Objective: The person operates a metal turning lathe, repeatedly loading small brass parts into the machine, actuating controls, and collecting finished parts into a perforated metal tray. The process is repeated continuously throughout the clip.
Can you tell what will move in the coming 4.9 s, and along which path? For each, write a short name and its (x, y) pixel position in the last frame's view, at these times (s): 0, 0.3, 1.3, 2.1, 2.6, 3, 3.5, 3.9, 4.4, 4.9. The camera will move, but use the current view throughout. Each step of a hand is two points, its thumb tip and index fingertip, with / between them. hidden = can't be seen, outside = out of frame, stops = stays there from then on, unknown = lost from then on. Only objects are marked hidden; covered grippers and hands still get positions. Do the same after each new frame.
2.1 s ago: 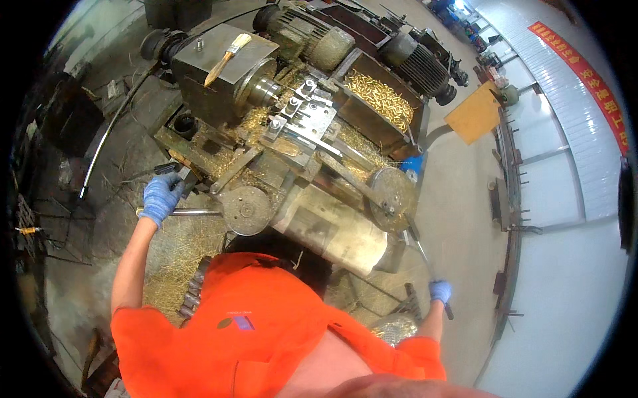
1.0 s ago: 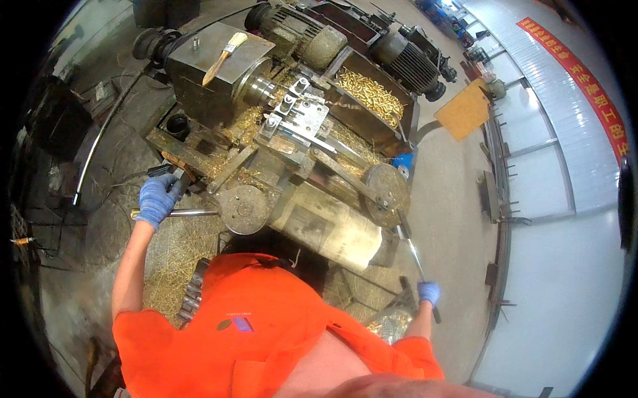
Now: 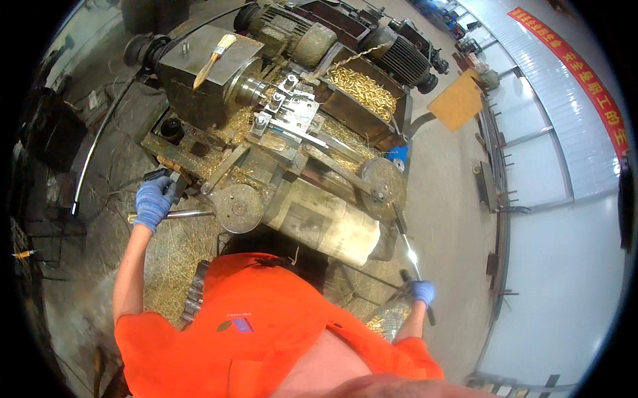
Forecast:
chrome lever with brass tip: (175, 215) (175, 215) (177, 229) (190, 266) (200, 259) (200, 259) (200, 259) (196, 262) (208, 247) (206, 243)
steel lever with black grip: (414, 264) (413, 264) (431, 193) (427, 227) (422, 255) (422, 253) (422, 255) (418, 252) (419, 256) (421, 260)
left hand: (173, 186)/(170, 183) (172, 186)/(170, 184) (150, 218)/(151, 226) (164, 271)/(170, 285) (187, 178)/(186, 173) (187, 202)/(182, 201) (156, 248)/(153, 243) (204, 242)/(201, 236) (218, 245)/(216, 240) (219, 243)/(210, 238)
right hand: (414, 280)/(419, 287) (412, 281)/(415, 287) (420, 194)/(430, 185) (417, 217)/(424, 216) (408, 236)/(414, 238) (408, 236)/(413, 240) (410, 242)/(415, 244) (429, 270)/(432, 272) (429, 273)/(431, 276) (427, 277)/(430, 279)

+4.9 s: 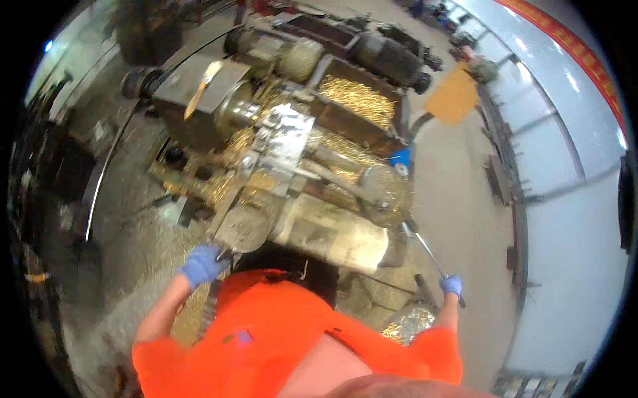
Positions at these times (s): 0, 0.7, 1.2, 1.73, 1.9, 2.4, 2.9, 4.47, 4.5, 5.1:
chrome lever with brass tip: (212, 265) (207, 271) (207, 269) (198, 280) (206, 285) (189, 245) (188, 200) (204, 207) stops
steel lever with black grip: (435, 261) (432, 258) (430, 262) (433, 258) (440, 224) (438, 196) (429, 259) (433, 166) stops
left hand: (227, 263)/(219, 259) (228, 264)/(222, 258) (227, 265)/(224, 256) (188, 276)/(189, 283) (184, 291)/(189, 299) (154, 222)/(157, 235) (166, 156)/(166, 163) (166, 207)/(159, 204) stops
right hand: (442, 277)/(446, 279) (442, 282)/(444, 284) (437, 289)/(442, 292) (418, 243)/(427, 241) (426, 218)/(433, 217) (426, 198)/(431, 191) (412, 240)/(419, 244) (419, 241)/(424, 243) (419, 239)/(424, 242) (412, 191)/(417, 189)

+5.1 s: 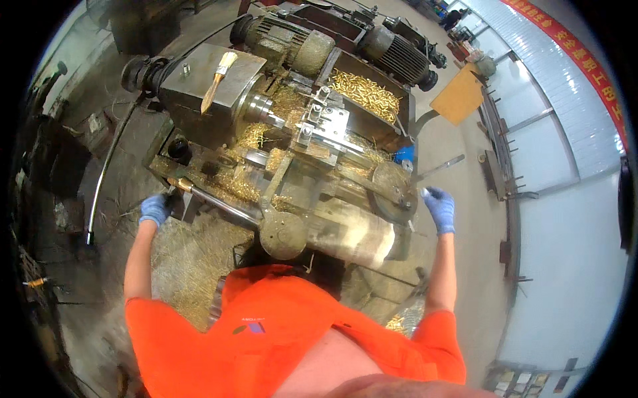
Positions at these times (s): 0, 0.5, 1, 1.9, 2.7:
long curved steel lever: (105, 167) (110, 158) (110, 153) (138, 168) (138, 168)
wooden-handled paintbrush: (217, 80) (217, 80) (217, 80) (224, 84) (299, 74)
left hand: (169, 203)/(163, 198) (98, 218)/(91, 211) (97, 219)/(91, 217) (230, 100)/(222, 87) (304, 83)/(297, 80)
right hand: (422, 191)/(427, 190) (305, 124)/(315, 114) (269, 131)/(277, 120) (342, 194)/(351, 180) (365, 224)/(372, 220)

